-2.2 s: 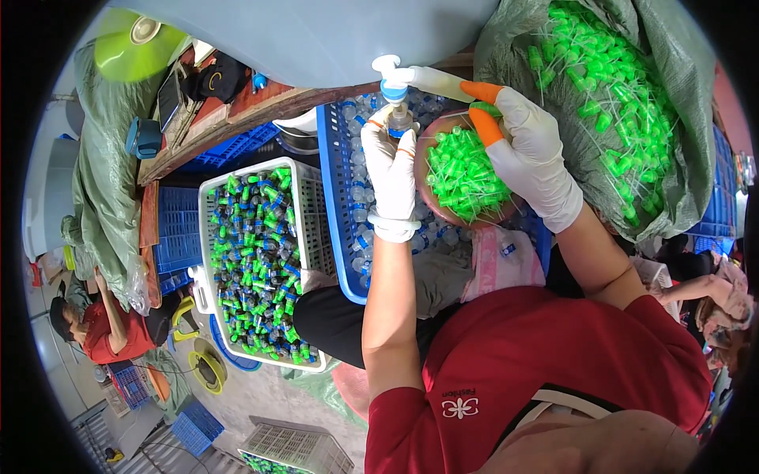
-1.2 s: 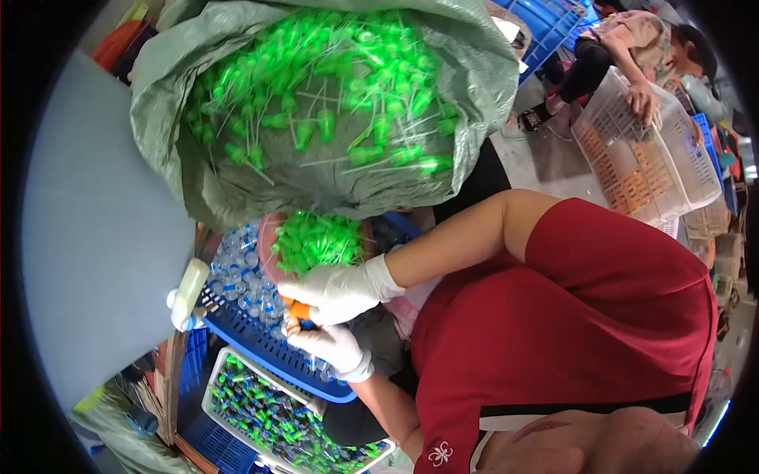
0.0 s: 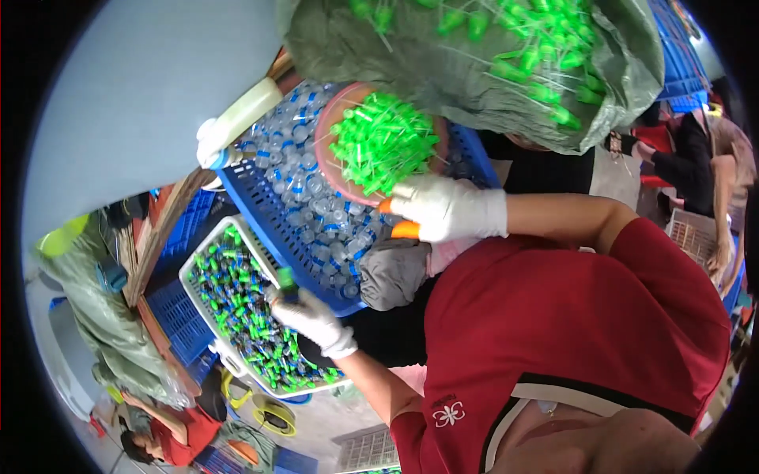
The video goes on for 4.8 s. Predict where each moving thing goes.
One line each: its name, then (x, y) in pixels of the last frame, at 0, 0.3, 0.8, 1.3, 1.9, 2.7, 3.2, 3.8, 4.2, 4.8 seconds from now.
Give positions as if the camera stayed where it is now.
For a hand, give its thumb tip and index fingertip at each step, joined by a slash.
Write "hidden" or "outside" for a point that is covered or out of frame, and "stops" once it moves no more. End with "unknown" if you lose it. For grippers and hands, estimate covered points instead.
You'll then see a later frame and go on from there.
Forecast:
small clear bottle with blue label: hidden hidden (315, 206) (268, 151) (271, 154) (322, 175) (355, 200) (380, 222) (316, 265) hidden
green cap with stem: hidden hidden (379, 139) (310, 100) (316, 105) (332, 158) (362, 184) (391, 208) (318, 247) hidden
left hand: (299, 289)/(277, 288) (326, 255)/(311, 245) (333, 206)/(312, 195) (286, 154)/(258, 144) (289, 157)/(259, 145) (340, 181)/(313, 161) (365, 197)/(345, 185) (391, 224)/(376, 207) (328, 263)/(309, 257) (351, 211)/(340, 194)
right hand: (404, 232)/(390, 214) (410, 146)/(399, 137) (388, 148)/(373, 135) (311, 115)/(281, 90) (319, 110)/(292, 99) (339, 154)/(317, 146) (351, 184)/(352, 176) (396, 217)/(393, 207) (388, 186)/(381, 179) (385, 146)/(371, 139)

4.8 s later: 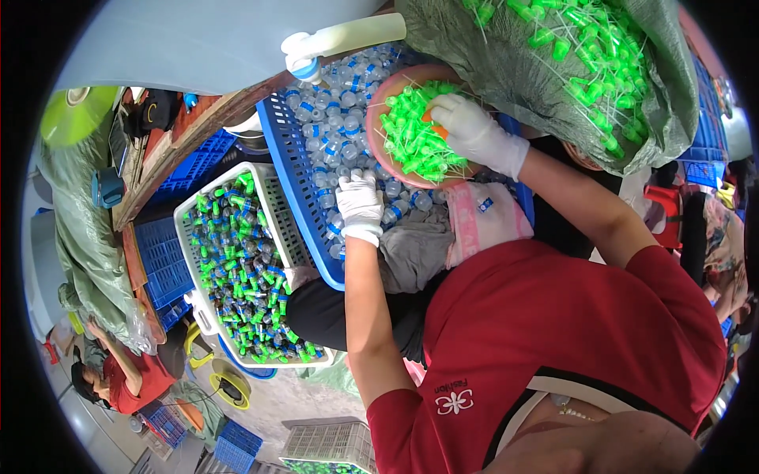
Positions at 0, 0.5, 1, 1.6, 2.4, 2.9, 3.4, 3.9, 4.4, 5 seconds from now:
white tap lever: (356, 33) (356, 33) (356, 33) (356, 33) (351, 48) (351, 49) (352, 39) (349, 33) stops
small clear bottle with blue label: hidden hidden hidden (319, 104) (327, 97) (332, 98) (335, 106) (393, 148) (406, 172) (383, 201)
green cap with stem: hidden (493, 319) (495, 325) (490, 352) (423, 66) (419, 66) (426, 63) (390, 124) (392, 153) (393, 183)
left hand: (376, 189)/(369, 170) (373, 196)/(361, 179) (370, 196)/(357, 177) (337, 115)/(311, 93) (344, 104)/(317, 86) (345, 105)/(319, 88) (347, 115)/(324, 97) (411, 160)/(397, 136) (408, 181)/(394, 159) (388, 206)/(372, 186)
right hand: (435, 131)/(424, 120) (523, 331)/(446, 316) (533, 305)/(446, 329) (503, 355)/(449, 359) (422, 76)/(393, 45) (424, 71)/(393, 44) (425, 76)/(398, 37) (414, 135)/(405, 119) (422, 154)/(403, 139) (412, 182)/(404, 173)

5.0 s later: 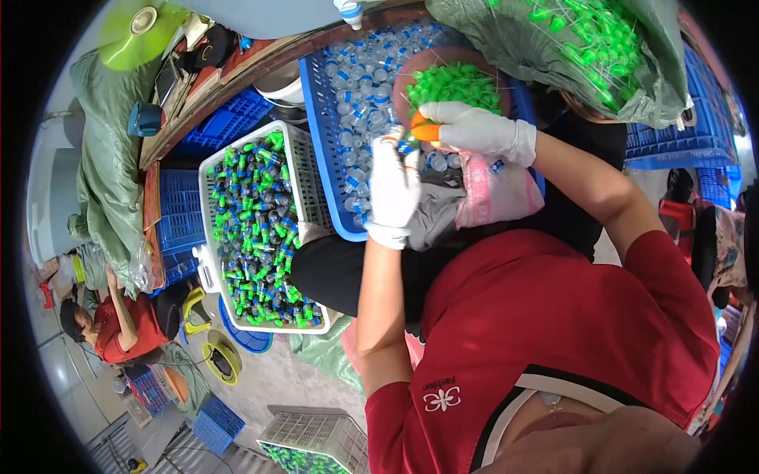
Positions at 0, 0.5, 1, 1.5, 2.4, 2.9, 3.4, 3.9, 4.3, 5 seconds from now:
white tap lever: outside outside outside outside outside (393, 5) outside outside stops
small clear bottle with blue label: hidden hidden (396, 161) (391, 170) (372, 52) (370, 51) (372, 52) (410, 82) (415, 115) (429, 160)
green cap with stem: hidden hidden hidden hidden (441, 19) (437, 20) (434, 42) (431, 62) (436, 97) (442, 149)
left hand: (409, 151)/(397, 130) (411, 171)/(407, 153) (405, 171)/(398, 150) (405, 171)/(384, 154) (389, 59)/(368, 41) (384, 57)/(365, 43) (384, 59)/(365, 44) (417, 94)/(402, 73) (429, 116)/(414, 99) (439, 168)/(426, 148)
right hand: (434, 132)/(427, 126) (441, 136)/(432, 125) (503, 157)/(496, 138) (492, 176)/(484, 152) (436, 33)/(429, 3) (435, 26)/(425, 6) unknown

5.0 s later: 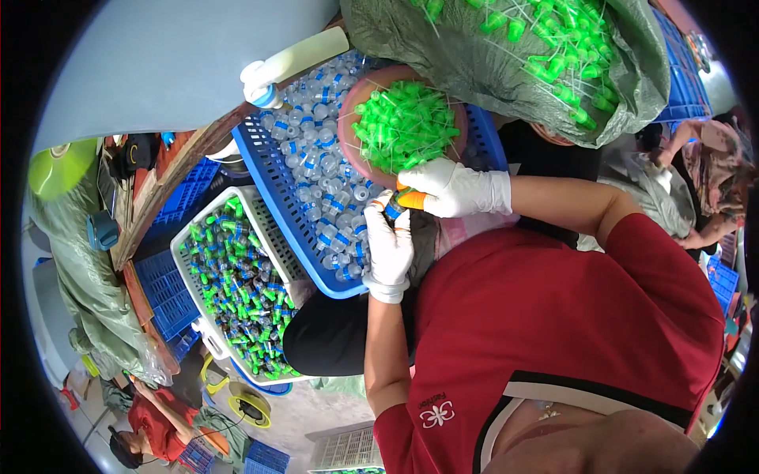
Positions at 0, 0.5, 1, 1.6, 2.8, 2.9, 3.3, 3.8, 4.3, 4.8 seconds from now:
small clear bottle with blue label: hidden hidden hidden (300, 112) (336, 128) (324, 130) (310, 117) (307, 112) stops
green cap with stem: hidden hidden (396, 118) (369, 65) (371, 100) (374, 93) (376, 64) stops
left hand: (406, 213)/(388, 195) (322, 211)/(308, 201) (333, 177)/(322, 162) (318, 121)/(291, 102) (349, 138)/(324, 117) (341, 139)/(317, 120) (324, 127)/(298, 110) (320, 118)/(294, 103) stops
right hand: (410, 207)/(405, 192) (392, 139)/(376, 127) (404, 127)/(390, 115) (375, 76)/(345, 51) (373, 114)/(346, 83) (376, 111)/(344, 73) (378, 83)/(340, 30) (386, 69)/(361, 46) stops

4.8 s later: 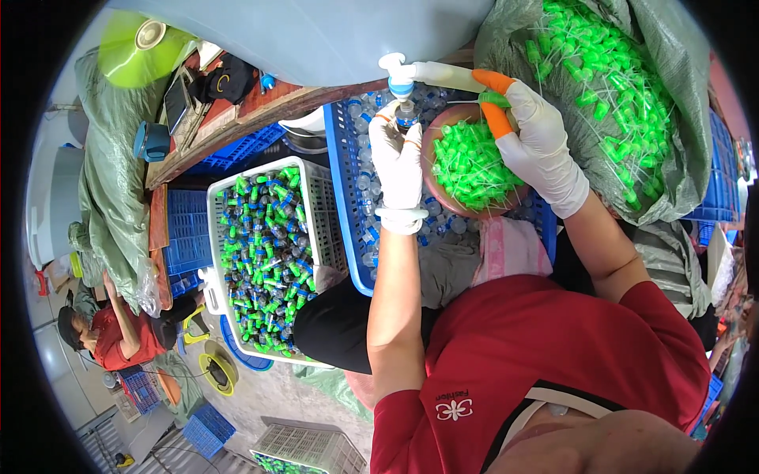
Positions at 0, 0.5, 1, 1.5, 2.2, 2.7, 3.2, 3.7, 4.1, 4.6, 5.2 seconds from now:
small clear bottle with blue label: (406, 114) (427, 138) (461, 162) (464, 174) (457, 216) hidden hidden hidden hidden hidden hidden
green cap with stem: (493, 100) (488, 122) (467, 146) (468, 174) (469, 207) hidden hidden hidden hidden hidden hidden
green cap with stem: hidden hidden hidden hidden hidden hidden hidden (491, 125) (505, 110) (501, 93) (492, 100)
left hand: (417, 127)/(399, 103) (436, 149)/(421, 122) (466, 166)/(455, 145) (469, 189)/(461, 166) (463, 221)/(455, 202) (371, 212)/(367, 194) (394, 188)/(394, 162) (398, 124)/(385, 110) (402, 127)/(396, 115) (415, 120)/(399, 99) (417, 121)/(399, 99)
right hand: (494, 106)/(482, 78) (484, 133)/(479, 103) (475, 152)/(474, 143) (472, 164)/(462, 155) (473, 214)/(463, 204) (469, 152)/(462, 140) (486, 164)/(482, 152) (483, 134)/(481, 115) (493, 116)/(491, 86) (498, 103)/(484, 71) (493, 104)/(476, 81)

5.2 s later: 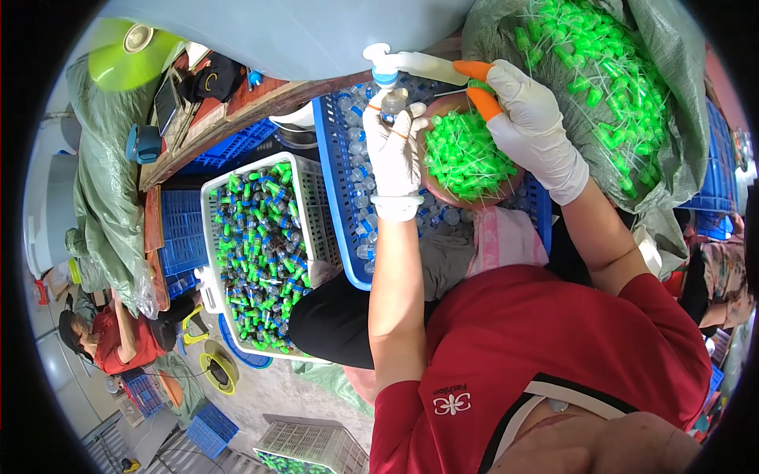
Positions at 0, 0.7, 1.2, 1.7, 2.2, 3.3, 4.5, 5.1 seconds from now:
small clear bottle with blue label: (393, 103) (391, 106) (430, 149) (425, 164) (432, 184) hidden hidden hidden
green cap with stem: (480, 88) (483, 84) (468, 126) (456, 155) (447, 176) hidden hidden hidden
left hand: (406, 112)/(387, 90) (406, 113)/(388, 91) (436, 159)/(427, 132) (436, 166)/(425, 150) (439, 192)/(435, 176) (398, 167)/(391, 149) (406, 112)/(385, 89) (407, 112)/(388, 89)
right hand: (482, 91)/(463, 69) (482, 92)/(465, 66) (454, 150)/(450, 130) (433, 150)/(433, 144) (455, 191)/(452, 175) (457, 144)/(453, 134) (478, 94)/(467, 72) (476, 95)/(465, 70)

